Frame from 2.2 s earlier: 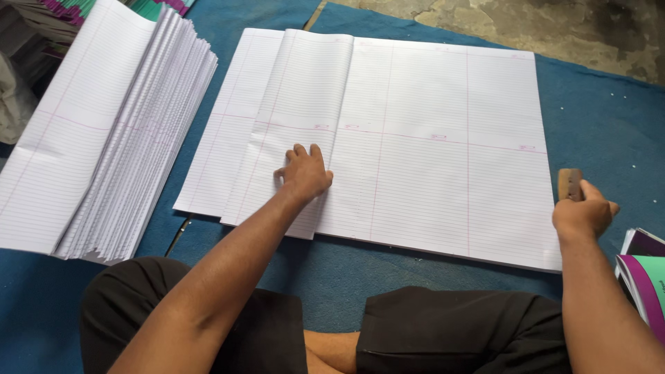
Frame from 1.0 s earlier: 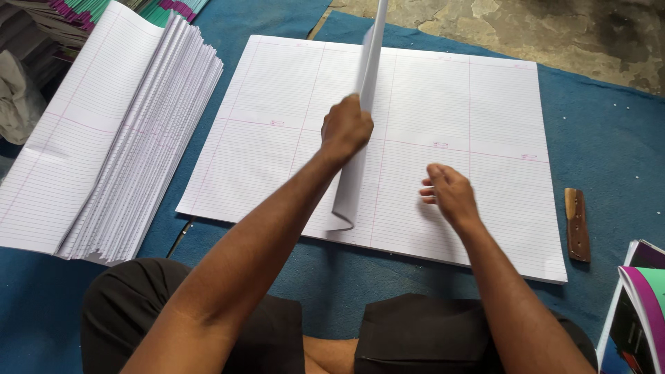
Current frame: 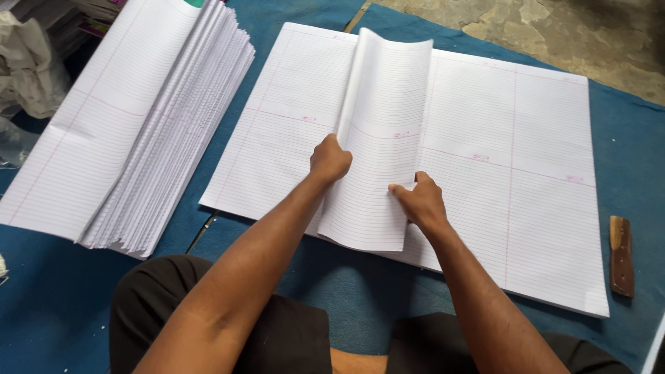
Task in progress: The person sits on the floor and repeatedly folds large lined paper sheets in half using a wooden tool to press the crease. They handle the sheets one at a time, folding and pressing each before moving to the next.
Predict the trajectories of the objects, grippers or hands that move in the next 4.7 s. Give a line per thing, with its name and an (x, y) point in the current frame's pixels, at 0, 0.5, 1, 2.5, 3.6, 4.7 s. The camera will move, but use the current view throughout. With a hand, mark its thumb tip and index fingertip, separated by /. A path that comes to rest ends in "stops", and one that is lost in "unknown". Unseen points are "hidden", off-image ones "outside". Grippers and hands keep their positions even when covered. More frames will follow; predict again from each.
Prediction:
narrow folded lined paper: (380, 140) (298, 115) (88, 92) (66, 124) (217, 45) (217, 45)
left hand: (345, 155)/(332, 139) (273, 116)/(273, 100) (96, 90)/(94, 70) (81, 142)/(60, 105) (344, 195)/(339, 180) (503, 230)/(515, 224)
right hand: (392, 187)/(411, 183) (319, 147)/(334, 148) (122, 138)/(156, 127) (98, 192)/(142, 182) (395, 203)/(410, 186) (591, 256)/(602, 259)

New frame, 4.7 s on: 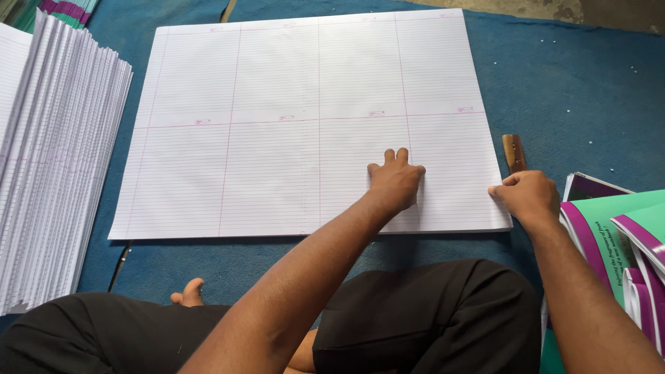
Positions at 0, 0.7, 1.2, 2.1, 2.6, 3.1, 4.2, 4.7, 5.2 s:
left hand: (406, 188)/(417, 180) (414, 187)/(422, 179) (464, 165)/(458, 162) (426, 99)/(439, 111) (455, 83)/(448, 92) (471, 97)/(448, 93) (474, 102)/(462, 102) (476, 103)/(463, 101) (462, 120)/(459, 83)
right hand: (490, 192)/(500, 192) (503, 183)/(506, 196) (500, 207)/(511, 228) (487, 226)/(513, 235) stops

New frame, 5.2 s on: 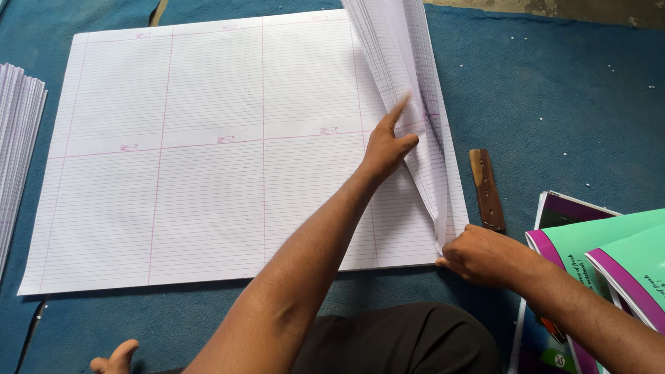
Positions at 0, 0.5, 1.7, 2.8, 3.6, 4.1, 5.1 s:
large lined paper sheets: (263, 140) (260, 141) (261, 142) (264, 141) (257, 140) (245, 150) (181, 157)
left hand: (412, 140)/(408, 97) (426, 124)/(415, 115) (425, 124)/(420, 121) (403, 121)/(403, 129) (413, 111)/(413, 119) (353, 131)/(352, 145) (113, 174)/(103, 174)
right hand: (438, 264)/(464, 275) (435, 264)/(463, 272) (436, 264)/(464, 272) (419, 149)/(432, 159) (449, 157)/(457, 167) (355, 160)/(361, 171) (234, 196)/(258, 147)

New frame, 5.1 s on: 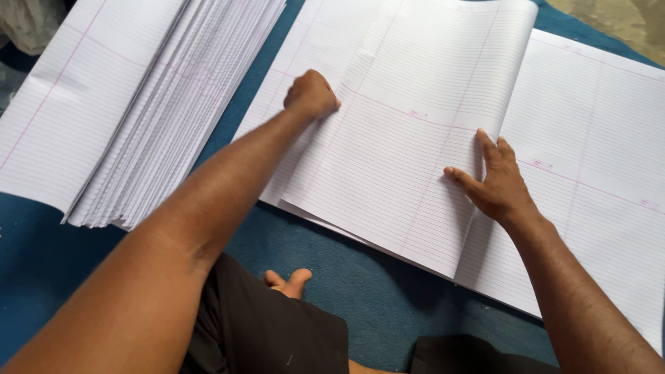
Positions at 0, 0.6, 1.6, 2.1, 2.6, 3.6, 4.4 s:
brown wooden creasing tool: hidden hidden hidden hidden hidden outside (625, 211)
large lined paper sheets: (410, 116) (369, 110) (365, 109) (368, 111) (369, 109) (366, 106) (366, 103)
left hand: (340, 105)/(330, 101) (263, 83)/(255, 77) (267, 88)/(257, 86) (291, 75)/(285, 73) (370, 152)/(358, 111) (369, 157)/(379, 107) (354, 145)/(398, 118)
right hand: (447, 173)/(483, 136) (418, 138)/(444, 111) (418, 133)/(446, 109) (409, 139)/(437, 114) (412, 137)/(441, 114) (649, 271)/outside (635, 243)/(648, 233)

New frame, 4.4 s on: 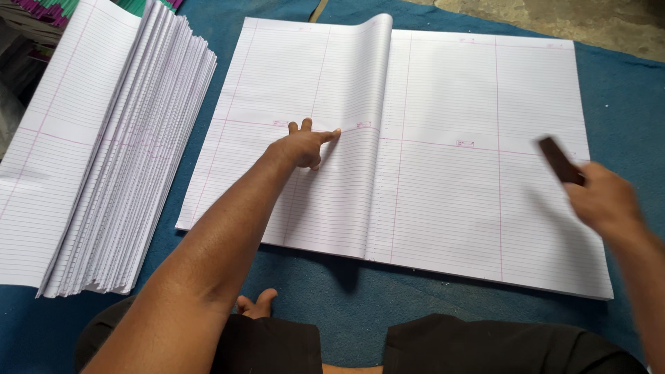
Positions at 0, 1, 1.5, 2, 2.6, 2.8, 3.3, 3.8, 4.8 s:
brown wooden creasing tool: (563, 164) (374, 160) (384, 81) (394, 39) (386, 51) (383, 68) (377, 141) (374, 213) (396, 193)
left hand: (306, 166)/(340, 132) (330, 186)/(338, 131) (328, 187)/(337, 136) (328, 189)/(337, 135) (328, 189)/(336, 135) (328, 187)/(337, 133) (332, 180)/(320, 128) (327, 178)/(317, 149) (332, 175)/(316, 151)
right hand: (572, 190)/(582, 178) (390, 177)/(381, 156) (396, 97)/(393, 75) (402, 55)/(406, 34) (397, 67)/(395, 45) (394, 86)/(388, 63) (391, 151)/(377, 132) (387, 218)/(368, 203) (407, 210)/(402, 184)

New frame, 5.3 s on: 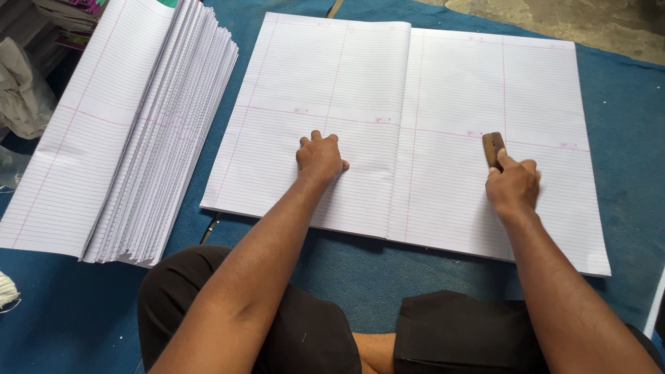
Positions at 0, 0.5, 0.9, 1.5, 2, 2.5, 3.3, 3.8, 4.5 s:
large lined paper sheets: (322, 117) (320, 114) (322, 117) (361, 124) (389, 128) (363, 122) (351, 119) stops
left hand: (348, 166)/(332, 149) (347, 164)/(331, 146) (346, 157)/(332, 146) (303, 146)/(292, 137) (301, 136)/(292, 138) (300, 139)/(293, 137) (307, 134)/(297, 139) stops
right hand: (492, 172)/(500, 157) (417, 141)/(431, 132) (389, 127)/(392, 137) (432, 127)/(430, 134) (458, 123)/(457, 135) (396, 141)/(393, 127) (343, 142)/(366, 113) (339, 143)/(361, 114) (336, 146)/(358, 117)

